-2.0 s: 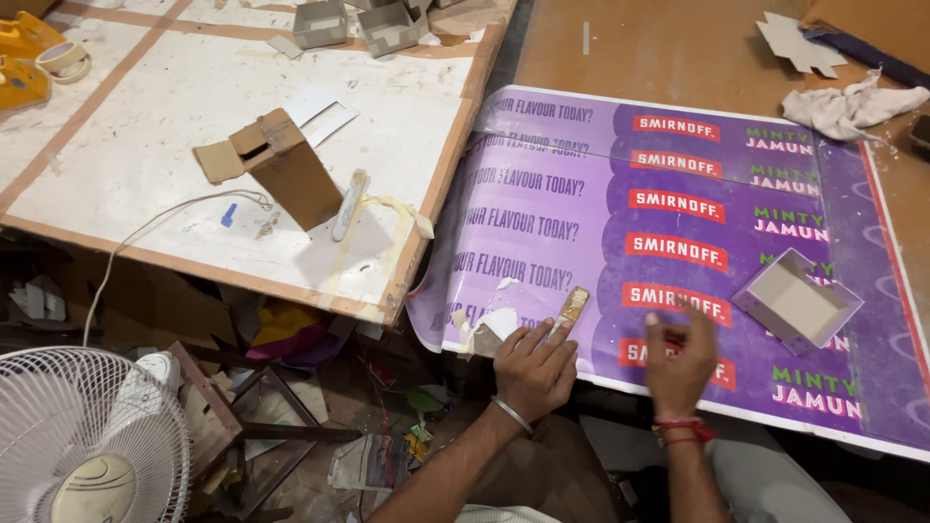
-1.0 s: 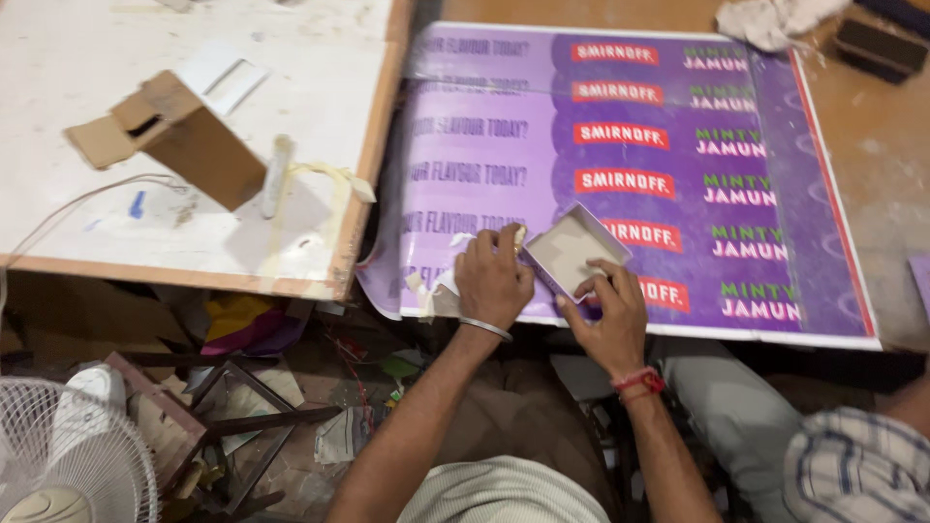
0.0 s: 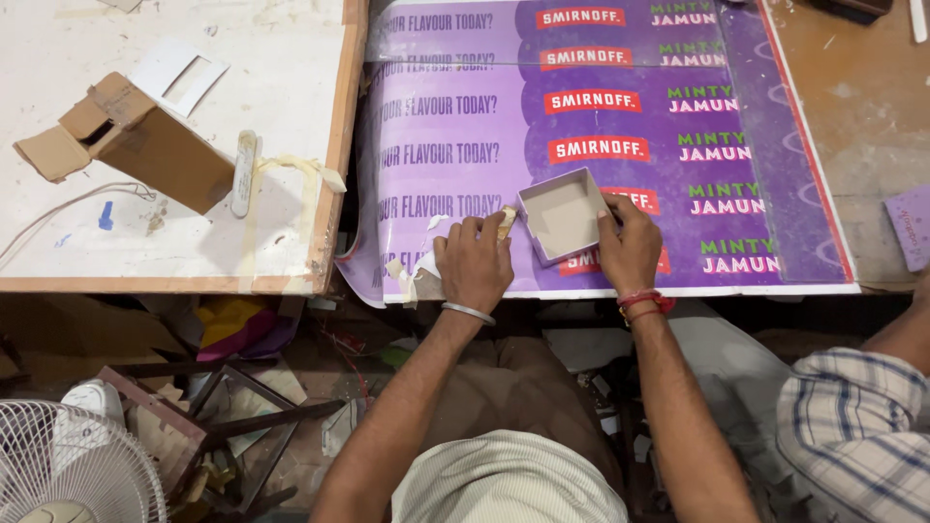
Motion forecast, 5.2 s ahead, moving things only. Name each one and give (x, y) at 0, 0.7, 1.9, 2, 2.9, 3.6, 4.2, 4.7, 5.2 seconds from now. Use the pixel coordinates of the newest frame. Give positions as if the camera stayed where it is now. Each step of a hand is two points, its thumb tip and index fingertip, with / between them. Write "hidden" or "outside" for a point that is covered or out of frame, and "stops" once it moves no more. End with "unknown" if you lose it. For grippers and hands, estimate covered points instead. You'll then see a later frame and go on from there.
small purple cardboard box tray: (564, 215) (539, 181) (535, 184) (538, 184) (538, 205) (558, 218) (561, 214) (557, 216) (551, 215)
flat tape-wrapped creasing tool: (506, 222) (534, 227) (504, 179) (507, 184) (533, 228) (524, 223) (535, 230) (544, 244) (557, 260)
left hand: (507, 242)/(501, 213) (516, 241)/(528, 223) (489, 200)/(499, 182) (500, 219)/(514, 202) (522, 238)/(525, 230) (515, 236)/(520, 229) (527, 244)/(525, 237) (528, 254)/(531, 249) (548, 288)/(551, 278)
right hand: (602, 210)/(605, 194) (550, 178)/(542, 163) (513, 152)/(512, 144) (516, 158)/(514, 150) (513, 156)/(511, 142) (569, 244)/(564, 228) (568, 244)/(578, 228) (566, 242)/(578, 230) (575, 265)/(578, 234)

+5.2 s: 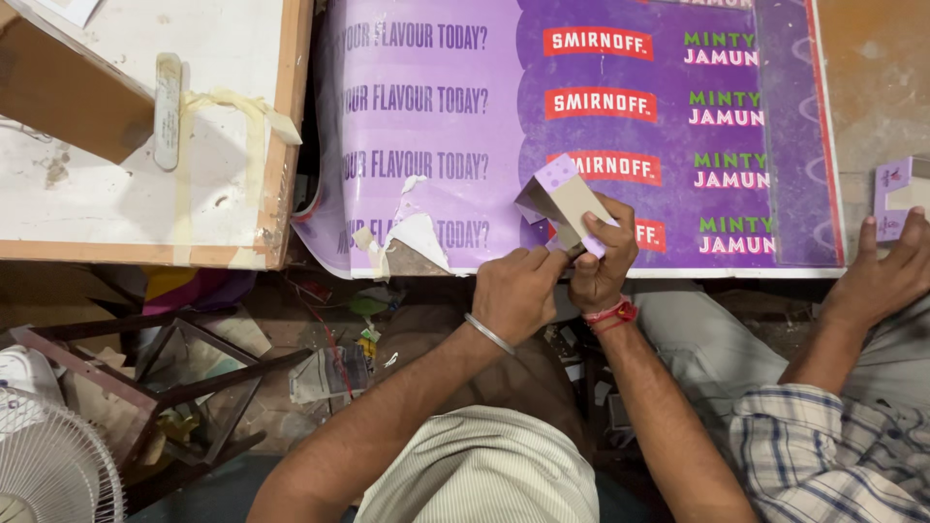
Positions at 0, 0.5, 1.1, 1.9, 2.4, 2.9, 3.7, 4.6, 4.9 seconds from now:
flat tape-wrapped creasing tool: (561, 248) (566, 262) (547, 248) (556, 249) (530, 225) hidden hidden (510, 199) (549, 294)
left hand: (548, 279)/(554, 269) (553, 285)/(560, 260) (544, 269)/(544, 243) (553, 268)/(549, 256) (523, 256)/(530, 225) (546, 272)/(549, 245) (524, 269)/(552, 228) (502, 229)/(512, 198) (547, 312)/(559, 270)
right hand: (585, 261)/(588, 220) (591, 260)/(593, 222) (596, 256)/(599, 226) (601, 256)/(619, 240) (563, 262)/(583, 228) (568, 264)/(589, 230) (556, 254)/(586, 236) (553, 256)/(585, 238) (577, 249)/(592, 229)

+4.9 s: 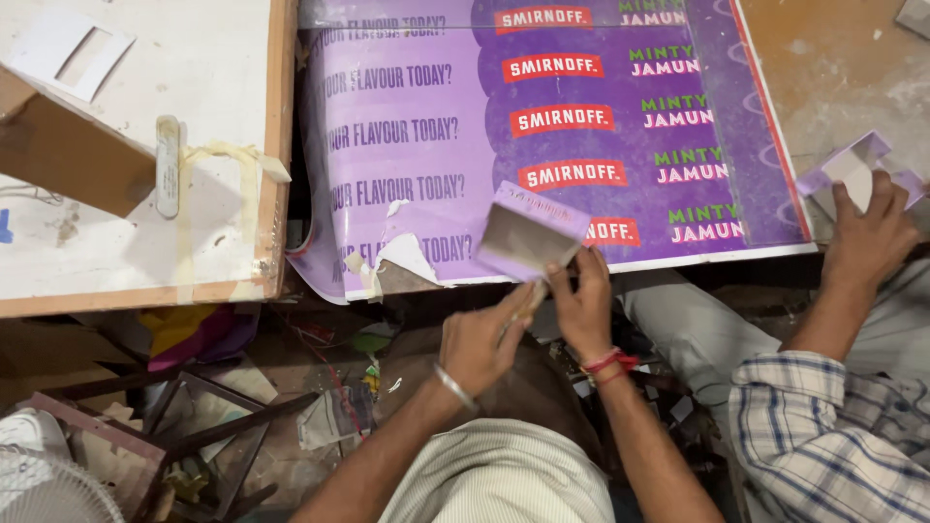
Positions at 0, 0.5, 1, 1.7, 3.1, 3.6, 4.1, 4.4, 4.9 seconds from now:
small purple cardboard box tray: (530, 235) (519, 358) hidden hidden hidden hidden hidden hidden hidden
flat tape-wrapped creasing tool: (526, 304) (502, 326) (482, 346) (494, 364) (462, 200) stops
left hand: (526, 321)/(532, 280) (504, 376)/(497, 355) (484, 355)/(472, 323) (501, 362)/(491, 336) (455, 206)/(448, 183) stops
right hand: (547, 260)/(560, 241) (527, 306)/(506, 303) (485, 226)/(507, 167) (557, 221)/(568, 203) (526, 223)/(527, 217) (518, 221)/(520, 219) stops

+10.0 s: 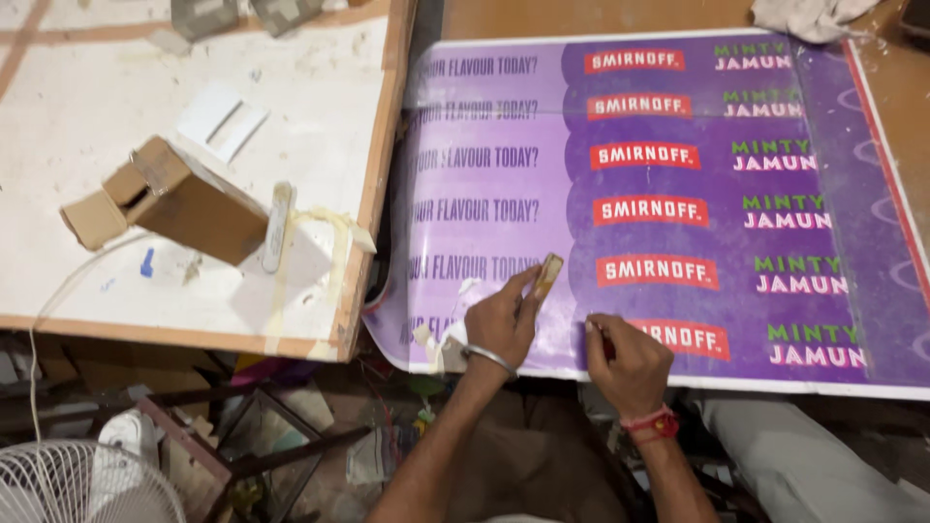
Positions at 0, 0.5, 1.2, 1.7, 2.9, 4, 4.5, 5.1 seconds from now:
small purple cardboard box tray: hidden hidden (820, 260) (820, 260) (622, 271) (621, 267) (597, 251) (591, 249)
flat tape-wrapped creasing tool: (545, 279) (542, 268) (548, 270) (548, 274) (564, 291) (556, 293) (551, 287) (554, 285)
left hand: (539, 283)/(538, 257) (538, 281)/(534, 255) (538, 284)/(538, 257) (541, 286)/(537, 261) (554, 301)/(556, 275) (545, 302)/(546, 276) (542, 304)/(539, 279) (557, 300)/(548, 276)
right hand: (592, 316)/(593, 313) (581, 331)/(583, 334) (594, 303)/(597, 303) (608, 292)/(624, 269) (642, 314)/(613, 311) (588, 314)/(594, 299) (596, 305)/(592, 296) (624, 303)/(613, 290)

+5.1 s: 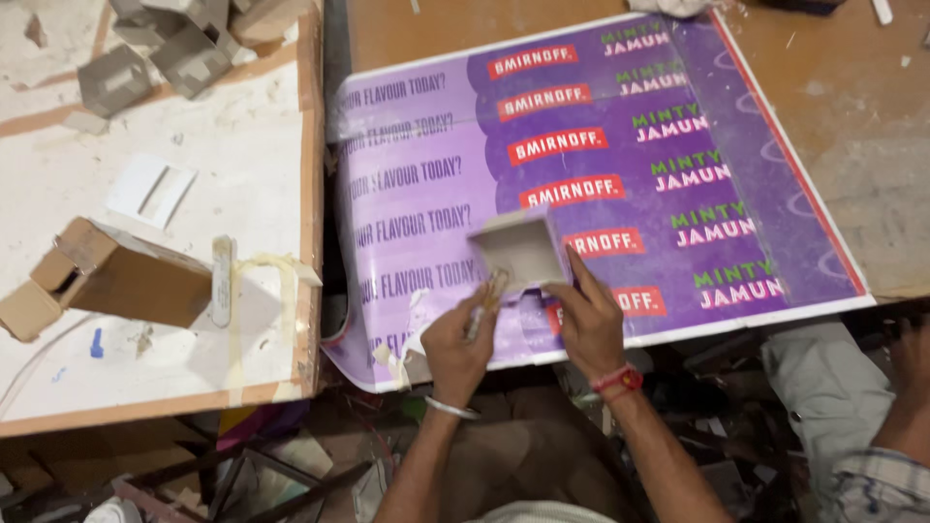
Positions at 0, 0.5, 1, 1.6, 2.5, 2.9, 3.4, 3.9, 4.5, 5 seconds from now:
small purple cardboard box tray: (520, 254) (521, 258) (529, 274) (526, 277) (528, 274) (527, 273) (523, 264) stops
flat tape-wrapped creasing tool: (490, 295) (495, 299) (488, 302) (510, 313) (521, 303) (522, 306) (531, 309) (515, 290) (507, 312) (521, 306)
left hand: (495, 308)/(482, 287) (499, 310)/(490, 290) (494, 307)/(487, 299) (518, 309)/(511, 288) (523, 311)/(519, 285) (523, 319)/(522, 293) (526, 327)/(526, 300) (510, 316)/(510, 296) (509, 330)/(503, 306) (520, 323)/(510, 287)
right hand: (560, 298)/(548, 288) (560, 302)/(551, 291) (554, 301)/(592, 265) (539, 299)/(555, 286) (528, 298)/(560, 294) (520, 312)/(555, 288) (526, 304)/(551, 288) stops

